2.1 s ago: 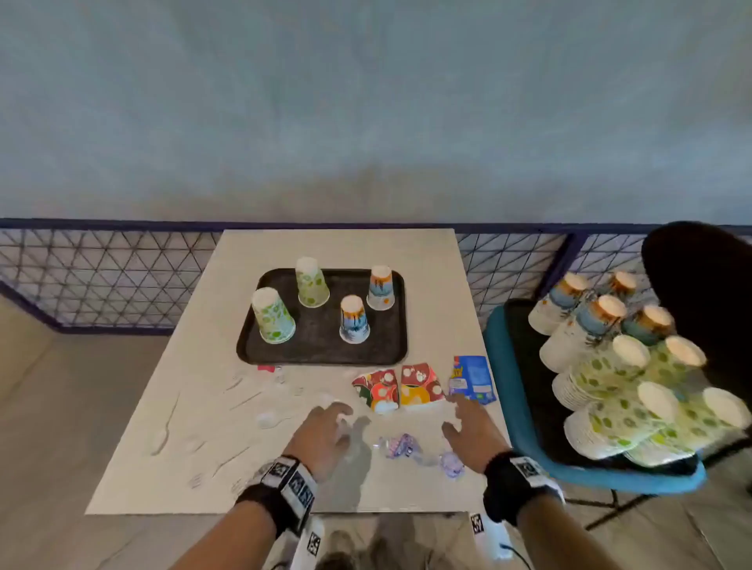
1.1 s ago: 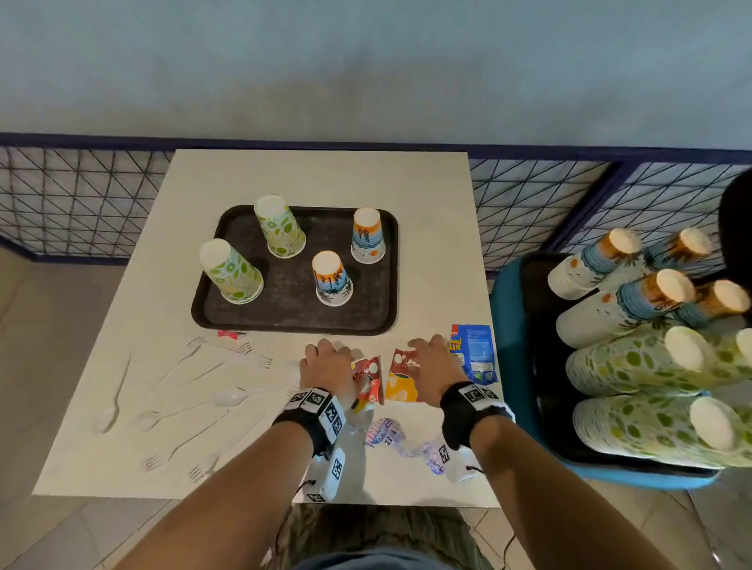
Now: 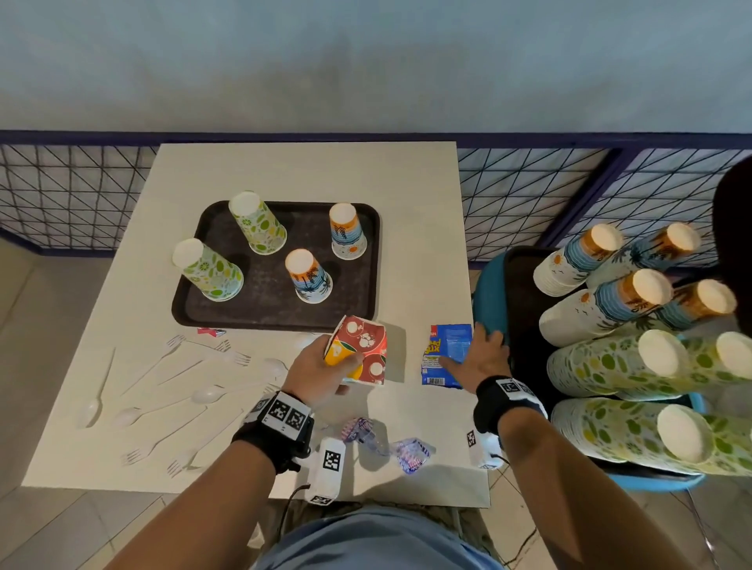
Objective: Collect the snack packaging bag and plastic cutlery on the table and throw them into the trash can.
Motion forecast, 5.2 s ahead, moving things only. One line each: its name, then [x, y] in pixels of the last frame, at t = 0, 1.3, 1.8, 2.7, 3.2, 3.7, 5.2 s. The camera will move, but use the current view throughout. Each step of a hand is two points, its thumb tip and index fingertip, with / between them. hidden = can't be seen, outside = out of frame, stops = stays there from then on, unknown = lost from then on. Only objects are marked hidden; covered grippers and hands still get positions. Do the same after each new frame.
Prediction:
red and yellow snack bag: [358, 349] hidden hidden hidden hidden [148, 398] hidden
blue snack bag: [447, 355] [341, 345] [316, 364] [271, 385] [208, 396] [141, 424] [152, 413]
clear purple-patterned wrapper: [383, 444] [383, 444] [354, 424] [256, 382] [201, 406] [137, 433] [127, 423]
left hand: [359, 353]/[353, 347] [334, 361]/[328, 352] [306, 380]/[300, 370] [266, 399]/[273, 377] [192, 394]/[205, 391] [117, 418]/[144, 417] [136, 410]/[155, 403]
right hand: [441, 359]/[477, 330] [378, 346]/[375, 334] [391, 454]/[355, 426] [265, 389]/[267, 380] [214, 363]/[208, 359] [210, 358]/[211, 340] [148, 413]/[149, 416]

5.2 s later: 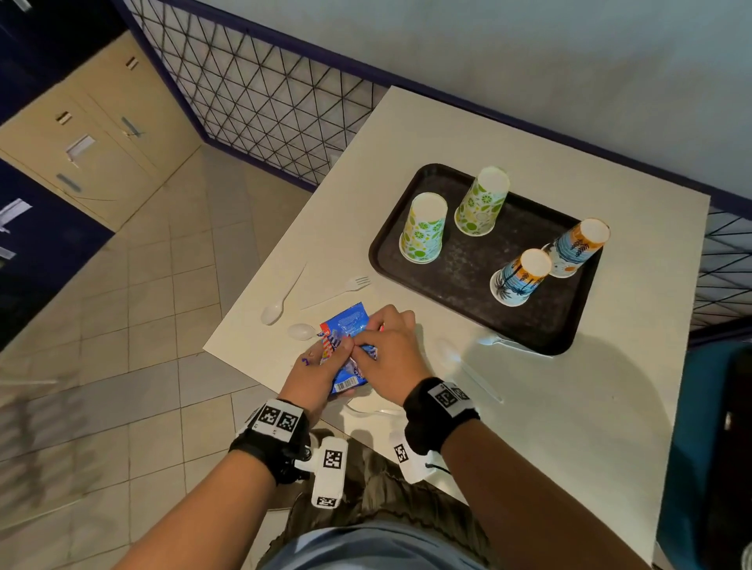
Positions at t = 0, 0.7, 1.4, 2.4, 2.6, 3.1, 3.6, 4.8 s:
red and yellow snack bag: hidden [364, 336] [401, 330] [432, 340] [434, 342] [438, 345] hidden [462, 327]
blue snack bag: [348, 344] [339, 349] [377, 341] [405, 350] [407, 352] [413, 354] [428, 357] [435, 344]
clear purple-patterned wrapper: [330, 344] [332, 361] [376, 352] [404, 362] [406, 365] [412, 366] [424, 361] [423, 364]
white plastic spoon: [503, 342] [503, 342] [503, 342] [503, 342] [503, 342] [502, 354] [461, 316] [447, 356]
white plastic spoon: [455, 356] [474, 360] [491, 363] [471, 358] [472, 363] [476, 363] [442, 319] hidden
left hand: [347, 338]/[356, 337] [334, 344]/[340, 343] [374, 335]/[378, 339] [403, 344]/[404, 348] [406, 346]/[408, 349] [411, 349]/[410, 352] [427, 347]/[427, 348] [456, 338]/[439, 338]
right hand: [355, 346]/[351, 348] [383, 301]/[390, 282] [508, 367]/[516, 366] [505, 371]/[505, 347] [513, 374]/[507, 337] [524, 392]/[517, 386] [465, 348]/[464, 338] [453, 355]/[450, 344]

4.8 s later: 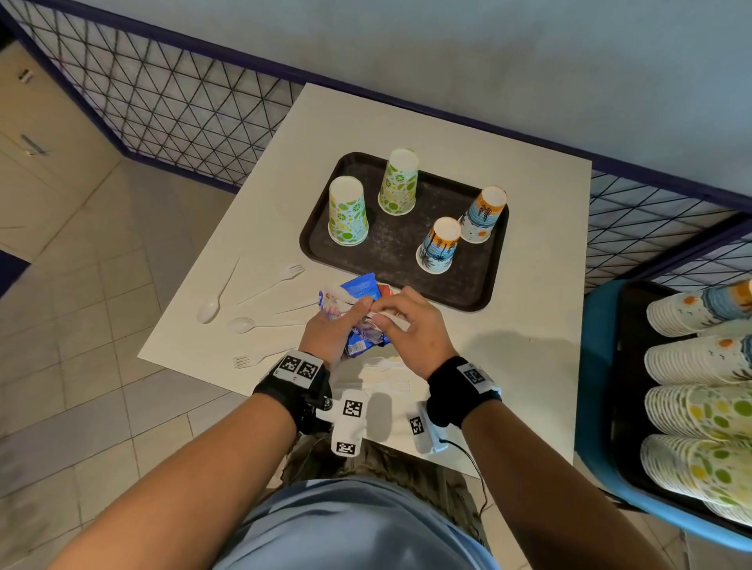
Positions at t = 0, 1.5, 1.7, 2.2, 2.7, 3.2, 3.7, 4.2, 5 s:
red and yellow snack bag: [384, 291] [333, 349] [332, 347] [329, 343] [337, 342] [335, 340] [349, 339] [355, 335] hidden
blue snack bag: [362, 310] [305, 357] [303, 357] [301, 352] [308, 351] [306, 349] [320, 348] [326, 344] [340, 322]
clear purple-patterned wrapper: [353, 330] [297, 375] [295, 374] [295, 371] [301, 370] [300, 367] [315, 367] [323, 364] [332, 343]
white plastic spoon: [358, 309] [309, 361] [308, 361] [305, 356] [312, 356] [311, 353] [325, 351] [329, 345] [332, 314]
white plastic fork: [381, 388] [381, 388] [356, 410] [427, 385] [436, 383] [444, 382] hidden hidden hidden
white plastic fork: [394, 358] [394, 358] [394, 358] [394, 358] [394, 358] [394, 358] [390, 354] [398, 316] [363, 305]
left hand: [376, 299]/[368, 307] [316, 352]/[309, 353] [314, 349]/[307, 349] [311, 347]/[305, 345] [319, 345]/[312, 346] [314, 343]/[309, 344] [333, 344]/[325, 342] [344, 338]/[333, 338] [350, 305]/[348, 311]
right hand: [377, 317]/[373, 308] [396, 402]/[386, 392] [404, 405]/[394, 400] [442, 355]/[453, 328] [380, 393]/[387, 375] [402, 392]/[388, 378] [408, 387]/[405, 378] [396, 317]/[382, 312] [367, 322]/[351, 314]

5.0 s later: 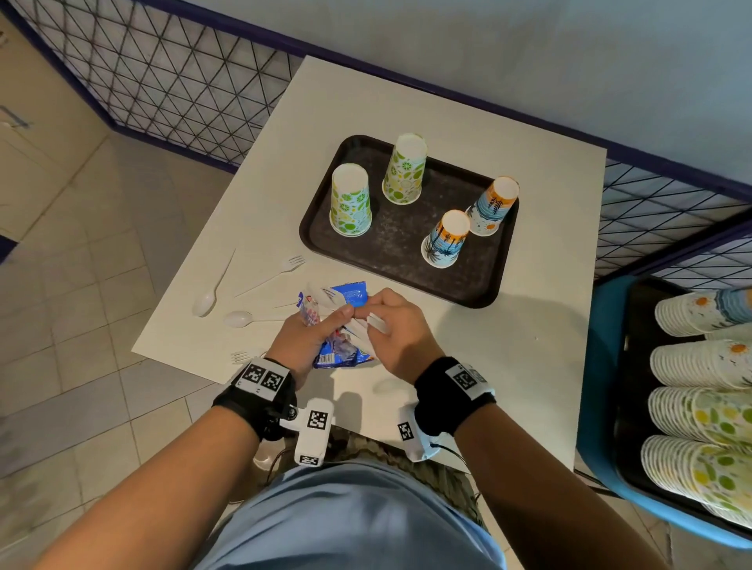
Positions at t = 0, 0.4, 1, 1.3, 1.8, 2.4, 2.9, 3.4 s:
red and yellow snack bag: hidden hidden hidden [379, 296] [382, 293] [403, 304] [421, 332] hidden
blue snack bag: [343, 322] [356, 319] [356, 322] [355, 310] [359, 308] [381, 316] [400, 348] hidden
clear purple-patterned wrapper: [335, 344] [336, 345] [342, 342] [342, 344] [345, 345] [363, 356] [385, 386] hidden
white plastic spoon: [336, 320] [345, 332] [352, 333] [346, 329] [356, 329] [369, 336] [392, 366] hidden
left hand: [354, 306]/[351, 310] [357, 310]/[350, 316] [360, 307]/[357, 317] [352, 304]/[353, 321] [354, 293]/[363, 300] [386, 313]/[380, 308] [429, 352]/[390, 354] unknown
right hand: [372, 323]/[355, 314] [377, 302]/[363, 309] [371, 302]/[364, 300] [372, 325]/[359, 300] [375, 326]/[361, 301] [390, 324]/[387, 315] [441, 378]/[438, 343] unknown

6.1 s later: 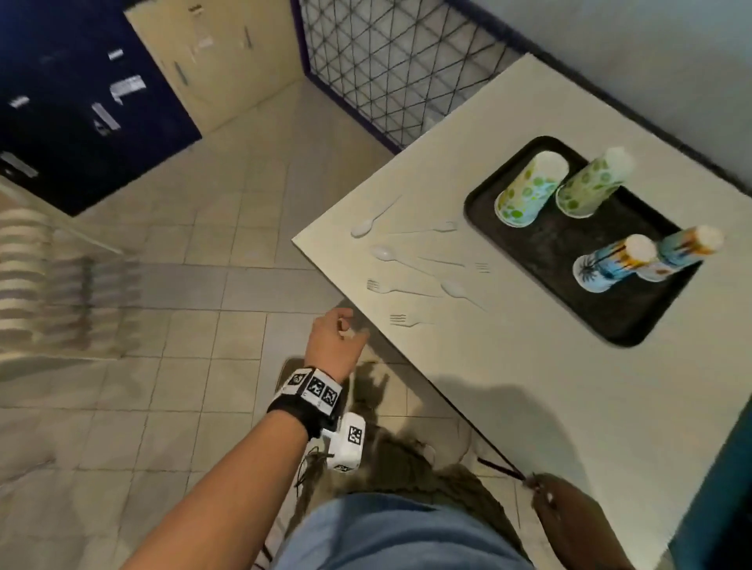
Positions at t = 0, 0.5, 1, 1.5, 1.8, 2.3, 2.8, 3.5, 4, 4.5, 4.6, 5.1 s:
white plastic fork: [459, 264] [459, 264] [459, 264] [459, 264] [459, 264] [459, 264] [459, 264] [458, 267] [490, 324] [441, 260] [429, 257] hidden
white plastic spoon: [392, 257] [392, 257] [392, 257] [392, 257] [392, 257] [392, 257] [392, 257] [392, 257] [405, 247] hidden hidden hidden
white plastic fork: [395, 289] [395, 289] [395, 289] [396, 287] [397, 285] [398, 283] [394, 256] hidden hidden hidden hidden hidden
white plastic fork: [415, 321] [415, 321] [436, 306] [446, 268] [427, 289] [373, 258] hidden hidden hidden hidden hidden hidden
white plastic spoon: [459, 293] [459, 293] [464, 306] [454, 262] [418, 259] [352, 251] [365, 245] [416, 271] [417, 275] [420, 259] [413, 252] [363, 236]

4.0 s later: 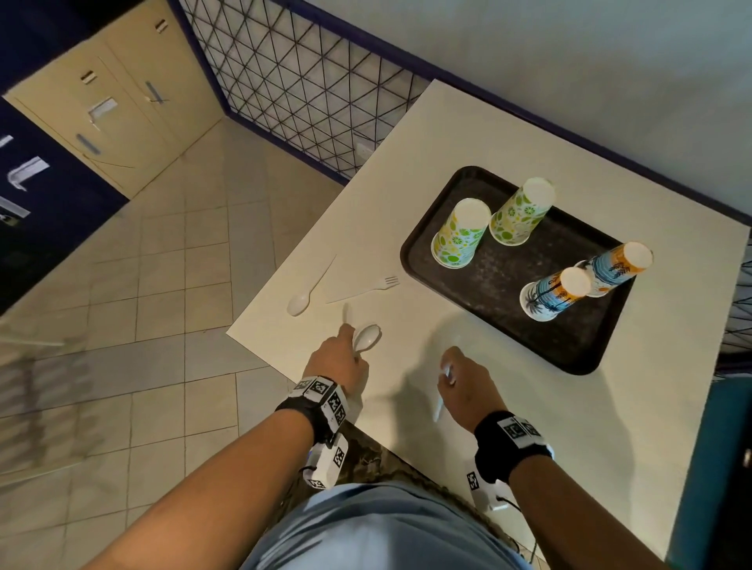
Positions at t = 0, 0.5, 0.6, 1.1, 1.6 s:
white plastic fork: [443, 394] [378, 346] [366, 345] hidden hidden
white plastic spoon: [367, 338] [363, 328] [354, 323] [298, 316] [283, 294]
left hand: [358, 355]/[351, 339] [355, 352]/[357, 358] [353, 347]/[354, 354] [326, 312]/[317, 339] [304, 305]/[284, 311]
right hand: [441, 377]/[445, 373] [374, 342]/[382, 330] [366, 343]/[371, 333] [346, 302]/[345, 292] [401, 339]/[400, 320]

